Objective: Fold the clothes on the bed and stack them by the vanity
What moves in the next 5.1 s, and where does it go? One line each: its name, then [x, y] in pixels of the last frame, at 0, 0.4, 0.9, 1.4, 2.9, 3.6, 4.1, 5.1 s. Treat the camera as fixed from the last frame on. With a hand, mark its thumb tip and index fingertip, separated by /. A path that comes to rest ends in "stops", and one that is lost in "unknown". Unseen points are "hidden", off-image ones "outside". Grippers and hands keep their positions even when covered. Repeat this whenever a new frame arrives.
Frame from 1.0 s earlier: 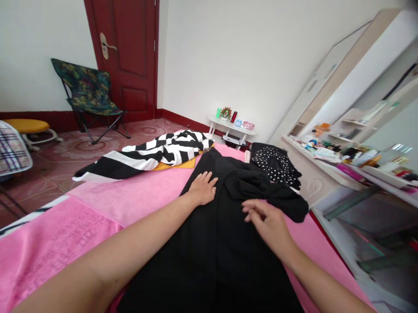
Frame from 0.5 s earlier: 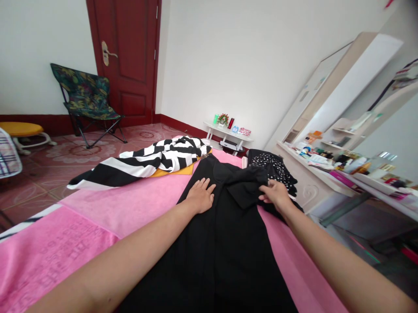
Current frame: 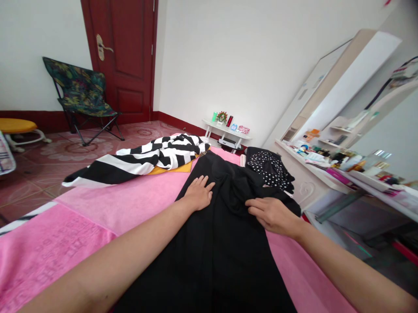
black long-sleeved top with orange lining: [217, 226] [217, 224] [218, 227] [218, 227] [211, 235] [213, 231] [213, 213] [211, 224]
right hand: [259, 207]/[252, 209] [246, 191]/[250, 190] [319, 190]/[314, 182] [282, 204]/[280, 204] [225, 219]/[213, 206] [218, 281]/[213, 286] [220, 184]/[213, 174] [224, 189]/[222, 188]

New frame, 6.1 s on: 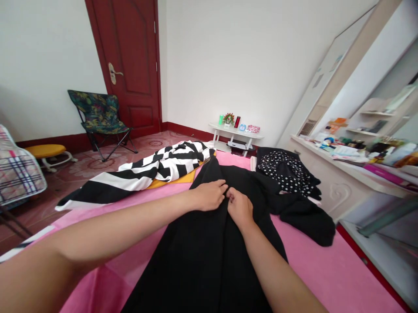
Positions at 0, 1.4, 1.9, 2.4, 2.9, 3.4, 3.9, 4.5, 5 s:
black long-sleeved top with orange lining: [216, 233] [226, 241] [225, 247] [217, 256] [220, 259] [213, 244] [203, 234] [206, 230] [209, 228]
right hand: [234, 201]/[228, 200] [309, 227]/[317, 218] [388, 149]/[379, 145] outside/[297, 274] outside unknown

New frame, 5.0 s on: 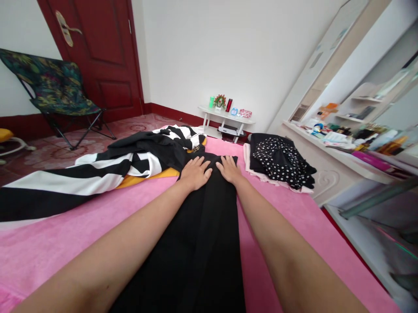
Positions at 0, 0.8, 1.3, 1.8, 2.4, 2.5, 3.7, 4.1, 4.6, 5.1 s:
black long-sleeved top with orange lining: [199, 226] [182, 296] outside [188, 291] [182, 249] [185, 245] [199, 232] [196, 248] [197, 229] [198, 230]
left hand: [212, 170]/[210, 163] [209, 212]/[204, 195] [216, 209]/[203, 212] [208, 244]/[204, 203] [143, 162]/[146, 152] [133, 148]/[133, 133] unknown
right hand: [217, 163]/[222, 157] [243, 301]/[226, 256] unknown

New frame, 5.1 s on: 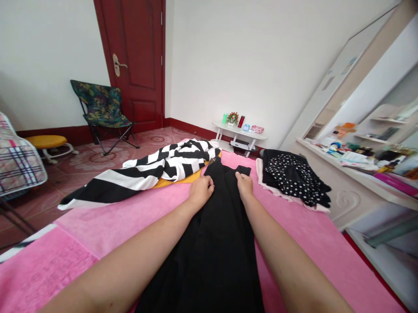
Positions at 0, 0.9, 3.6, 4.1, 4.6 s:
black long-sleeved top with orange lining: [214, 233] [211, 234] [234, 212] [224, 195] [229, 194]
left hand: [212, 186]/[212, 186] [218, 183]/[222, 183] [213, 183]/[212, 192] [211, 167]/[209, 169] [223, 184]/[225, 176]
right hand: [237, 172]/[240, 181] [243, 175]/[245, 171] [279, 208]/[265, 193] [247, 180]/[248, 179] [249, 180]/[258, 172]

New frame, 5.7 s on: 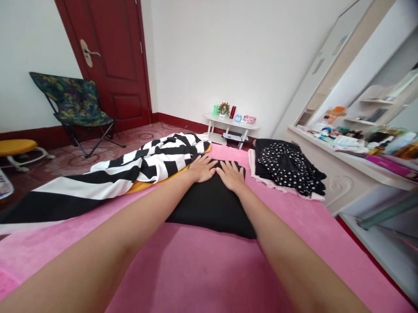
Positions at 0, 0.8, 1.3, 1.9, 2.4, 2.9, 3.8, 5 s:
black long-sleeved top with orange lining: [212, 200] [213, 194] [215, 205] [213, 199] [212, 201] [254, 147] [215, 229] [210, 235]
left hand: [217, 168]/[217, 161] [205, 169]/[201, 159] [215, 186]/[215, 177] [220, 165]/[218, 161] [221, 172]/[211, 164] [223, 157]/[222, 145] [193, 241]/[211, 209] [180, 240]/[177, 201]
right hand: [218, 167]/[221, 162] [235, 177]/[243, 172] [236, 186]/[234, 176] [222, 166]/[224, 163] [224, 173]/[229, 170] unknown

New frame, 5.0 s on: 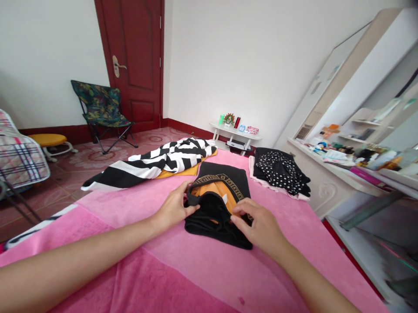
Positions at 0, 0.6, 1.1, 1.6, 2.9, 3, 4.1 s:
black long-sleeved top with orange lining: [219, 202] [218, 202] [219, 195] [219, 205] [220, 202] [223, 202] [242, 197]
left hand: [199, 204]/[197, 181] [188, 203]/[200, 191] [188, 211]/[185, 209] unknown
right hand: [236, 214]/[234, 213] [230, 174]/[226, 170] [211, 207]/[206, 193] [228, 171]/[225, 165] [237, 195]/[247, 187] [236, 194]/[244, 187] [245, 197]/[242, 191]

